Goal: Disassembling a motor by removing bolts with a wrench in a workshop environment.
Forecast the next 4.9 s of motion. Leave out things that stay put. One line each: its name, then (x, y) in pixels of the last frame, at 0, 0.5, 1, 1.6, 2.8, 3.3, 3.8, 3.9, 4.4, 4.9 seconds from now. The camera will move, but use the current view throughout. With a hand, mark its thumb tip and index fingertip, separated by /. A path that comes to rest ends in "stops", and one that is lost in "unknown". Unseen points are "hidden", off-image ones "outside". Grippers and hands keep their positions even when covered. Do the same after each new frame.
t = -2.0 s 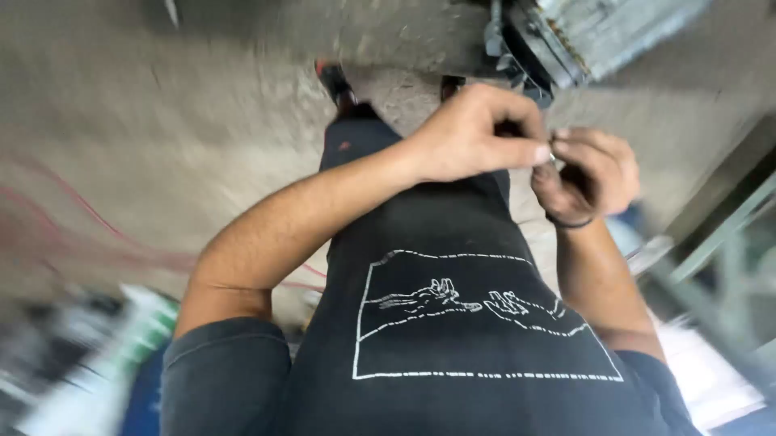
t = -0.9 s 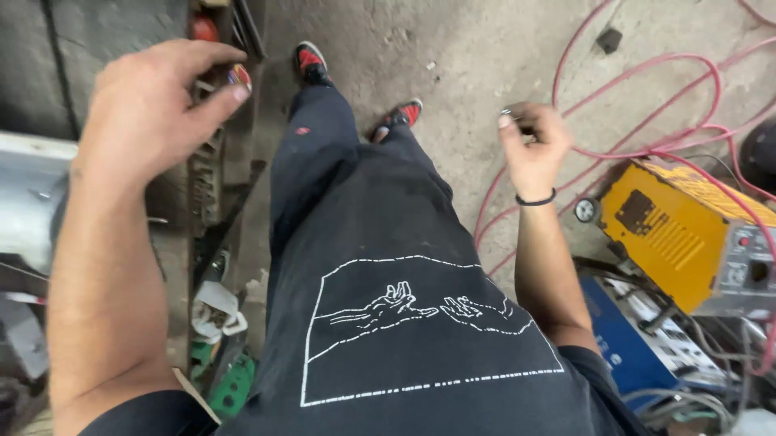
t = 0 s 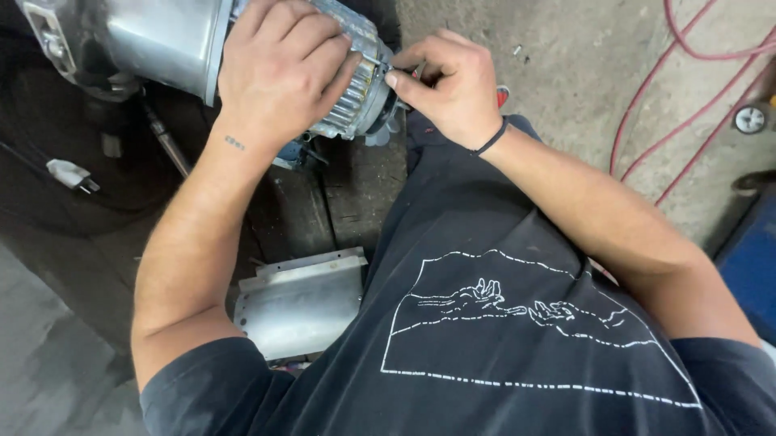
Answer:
left hand: (363, 45)/(342, 44) (360, 39)/(339, 42) (360, 37)/(339, 46) (362, 39)/(339, 47) (365, 43)/(338, 47) (358, 35)/(336, 48) (335, 104)/(334, 103) (350, 150)/(353, 145) (345, 136)/(333, 139) (383, 173)/(379, 193)
right hand: (388, 72)/(394, 68) (387, 70)/(391, 62) (390, 72)/(395, 66) (395, 53)/(396, 60) (392, 64)/(398, 69) unknown

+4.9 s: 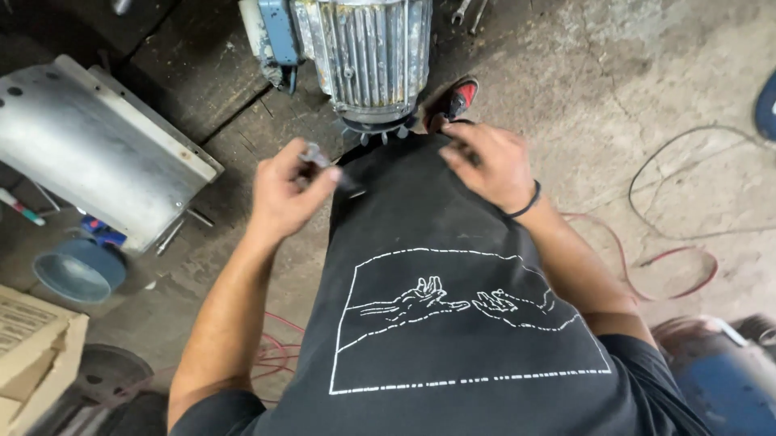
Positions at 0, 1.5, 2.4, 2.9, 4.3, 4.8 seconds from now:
steel combination wrench: (327, 168) (464, 129) (438, 142) (471, 137) (455, 137) (446, 107)
left hand: (338, 169)/(318, 174) (425, 74)/(411, 70) (423, 70)/(404, 67) (423, 68)/(407, 67) (425, 74)/(414, 70) (423, 68)/(405, 68)
right hand: (444, 152)/(448, 132) (475, 135)/(463, 128) (443, 145)/(442, 136) (482, 141)/(474, 130) (458, 143)/(457, 130) (472, 100)/(451, 103)

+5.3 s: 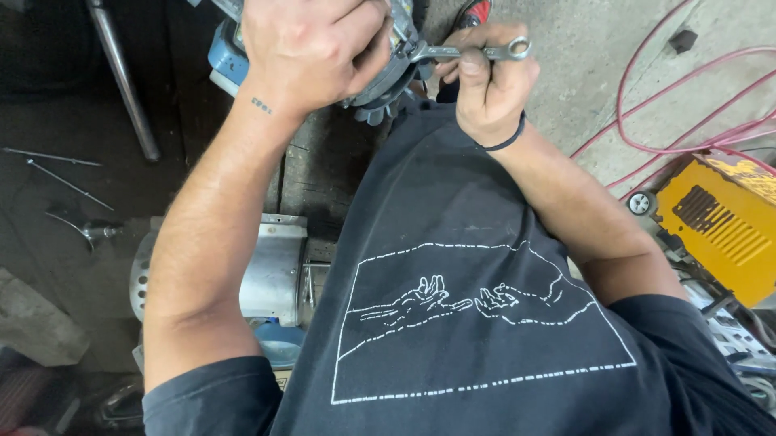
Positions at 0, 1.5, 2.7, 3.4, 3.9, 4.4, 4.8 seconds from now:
steel combination wrench: (470, 52) (468, 35) (448, 15) outside outside outside outside
left hand: (384, 7)/(364, 22) (384, 7)/(362, 22) (387, 7)/(353, 36) (405, 19)/(394, 23) (407, 9)/outside stops
right hand: (474, 59)/(467, 47) (474, 41)/(459, 25) outside outside outside outside outside

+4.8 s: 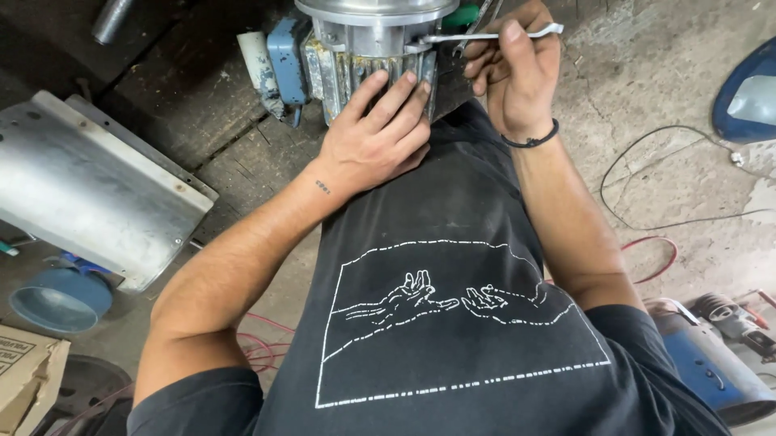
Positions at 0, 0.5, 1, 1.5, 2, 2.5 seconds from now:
steel combination wrench: (491, 35) (455, 67) (501, 46) (484, 44) (455, 77) (538, 82)
left hand: (432, 134)/(421, 118) (431, 134)/(421, 114) (433, 137)/(420, 113) (433, 146)/(420, 103) (429, 144)/(429, 92) (429, 137)/(419, 105)
right hand: (508, 25)/(502, 33) (440, 69)/(456, 68) (491, 43)/(494, 41) (505, 40)/(486, 42) (443, 73)/(451, 74) (550, 73)/(549, 70)

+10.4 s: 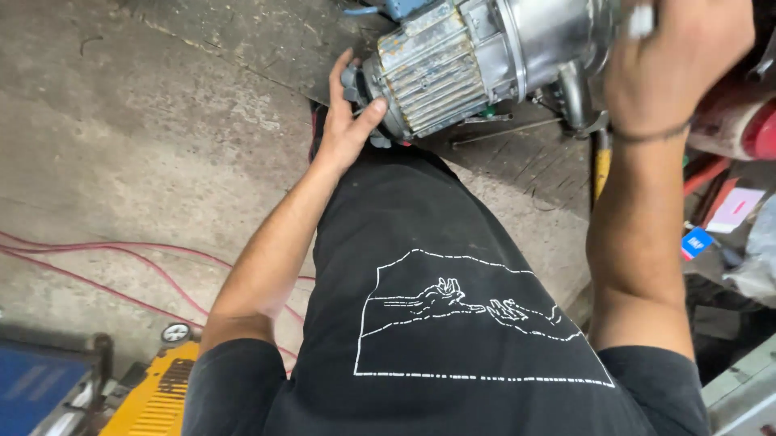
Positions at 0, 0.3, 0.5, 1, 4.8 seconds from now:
finned electric motor with steel pump housing: (485, 55) (484, 52) (489, 53) (515, 72) outside
steel combination wrench: (640, 21) outside outside outside hidden
left hand: (379, 105)/(349, 55) (376, 109)/(357, 62) (386, 114)/(364, 70) (427, 151)/(389, 95) (91, 20)/outside

